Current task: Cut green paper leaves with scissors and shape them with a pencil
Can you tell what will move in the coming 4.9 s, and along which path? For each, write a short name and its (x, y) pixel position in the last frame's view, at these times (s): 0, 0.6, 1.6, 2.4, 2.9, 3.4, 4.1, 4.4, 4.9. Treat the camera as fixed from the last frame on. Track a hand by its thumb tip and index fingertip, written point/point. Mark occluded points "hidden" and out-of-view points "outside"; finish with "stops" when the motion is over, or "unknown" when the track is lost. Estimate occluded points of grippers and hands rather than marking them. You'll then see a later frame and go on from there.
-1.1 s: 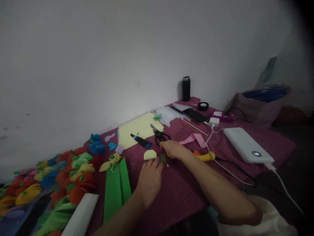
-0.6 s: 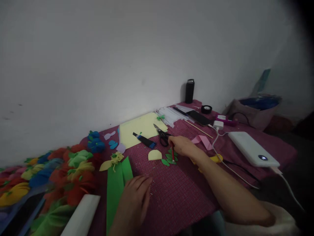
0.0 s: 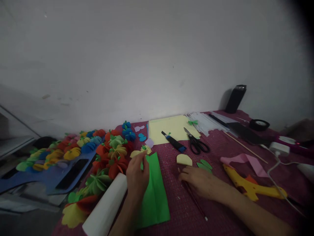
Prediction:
green paper sheet: (154, 191) (154, 191) (182, 210) (188, 207) (189, 206) stops
red pencil: (193, 197) (185, 176) (171, 156) stops
left hand: (147, 159)/(150, 153) (140, 157)/(144, 150) (156, 163)/(154, 151) (165, 181)/(167, 183) (161, 187)/(166, 186) (160, 181)/(160, 185) (160, 184)/(163, 187) (157, 186)/(162, 186) (154, 189)/(162, 185)
right hand: (188, 180)/(182, 184) (173, 162)/(170, 163) (199, 191)/(199, 195) (209, 190)/(205, 191) (214, 195)/(206, 193) (213, 189)/(212, 192) (211, 189)/(209, 193) (215, 192)/(209, 195) (220, 197)/(207, 196)

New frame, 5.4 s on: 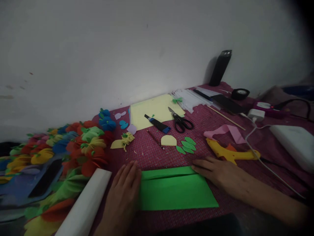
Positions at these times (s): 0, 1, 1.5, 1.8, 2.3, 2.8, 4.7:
green paper sheet: (172, 189) (175, 189) (174, 189) (174, 188) (161, 190) (175, 190) (173, 194)
left hand: (132, 184)/(142, 174) (175, 202)/(175, 171) (178, 204)/(174, 172) (179, 205)/(172, 173) (156, 204)/(145, 179) (185, 204)/(174, 171) unknown
right hand: (207, 170)/(191, 171) (203, 169)/(193, 169) (194, 194)/(182, 177) (182, 193)/(174, 174) (182, 197)/(173, 172) (187, 203)/(174, 172) (203, 193)/(198, 165)

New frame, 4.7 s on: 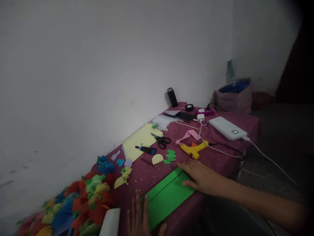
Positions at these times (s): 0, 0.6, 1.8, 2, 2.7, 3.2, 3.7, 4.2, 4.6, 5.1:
green paper sheet: (167, 195) (165, 203) (161, 206) (161, 204) (157, 205) (154, 199) (155, 203) (156, 203) (156, 204) (158, 205)
blue and black utility knife: (147, 149) (147, 149) (147, 149) (146, 150) (154, 151) (207, 186) (208, 189) (180, 169) (186, 169) (186, 169)
right hand: (183, 183)/(176, 166) (176, 186)/(168, 175) (157, 143)/(158, 140) (148, 152)/(149, 147) (154, 154)/(148, 153) (212, 200)/(200, 182) (212, 205)/(201, 185) (181, 185)/(172, 181) unknown

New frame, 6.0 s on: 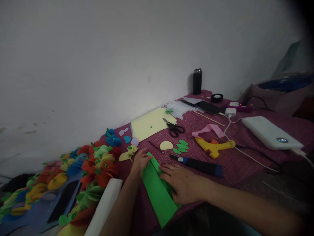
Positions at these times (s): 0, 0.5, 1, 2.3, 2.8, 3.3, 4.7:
blue and black utility knife: (199, 165) (199, 165) (199, 165) (199, 165) (199, 165) (199, 165) outside
left hand: (152, 156)/(148, 149) (151, 156)/(149, 150) (155, 170)/(159, 160) (152, 167)/(156, 157) (157, 175)/(160, 163) (149, 178)/(152, 163) (162, 202)/(175, 183)
right hand: (172, 198)/(159, 178) (171, 197)/(156, 175) (171, 196)/(158, 175) (169, 196)/(159, 176) (180, 203)/(166, 184) (208, 190)/(194, 179) outside/(208, 234)

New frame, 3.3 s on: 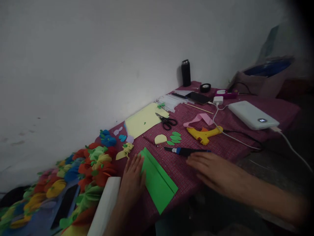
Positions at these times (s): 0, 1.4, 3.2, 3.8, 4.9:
green paper sheet: (157, 180) (153, 177) (154, 176) (158, 186) (154, 185)
blue and black utility knife: (188, 152) (209, 217) hidden (184, 153) (184, 153)
left hand: (146, 172)/(148, 158) (160, 192)/(170, 174) (163, 192)/(170, 182) (150, 159)/(152, 160) (137, 175)/(145, 166)
right hand: (200, 175)/(186, 167) outside/(201, 213) unknown

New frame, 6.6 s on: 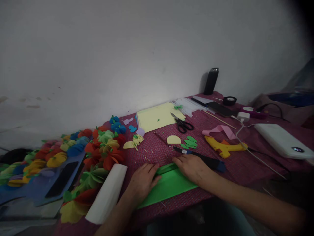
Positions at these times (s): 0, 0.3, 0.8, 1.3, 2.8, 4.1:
left hand: (159, 177)/(160, 167) (151, 171)/(153, 170) (142, 173)/(145, 171) (136, 178)/(144, 171) (179, 212)/(170, 170) (149, 193)/(136, 166)

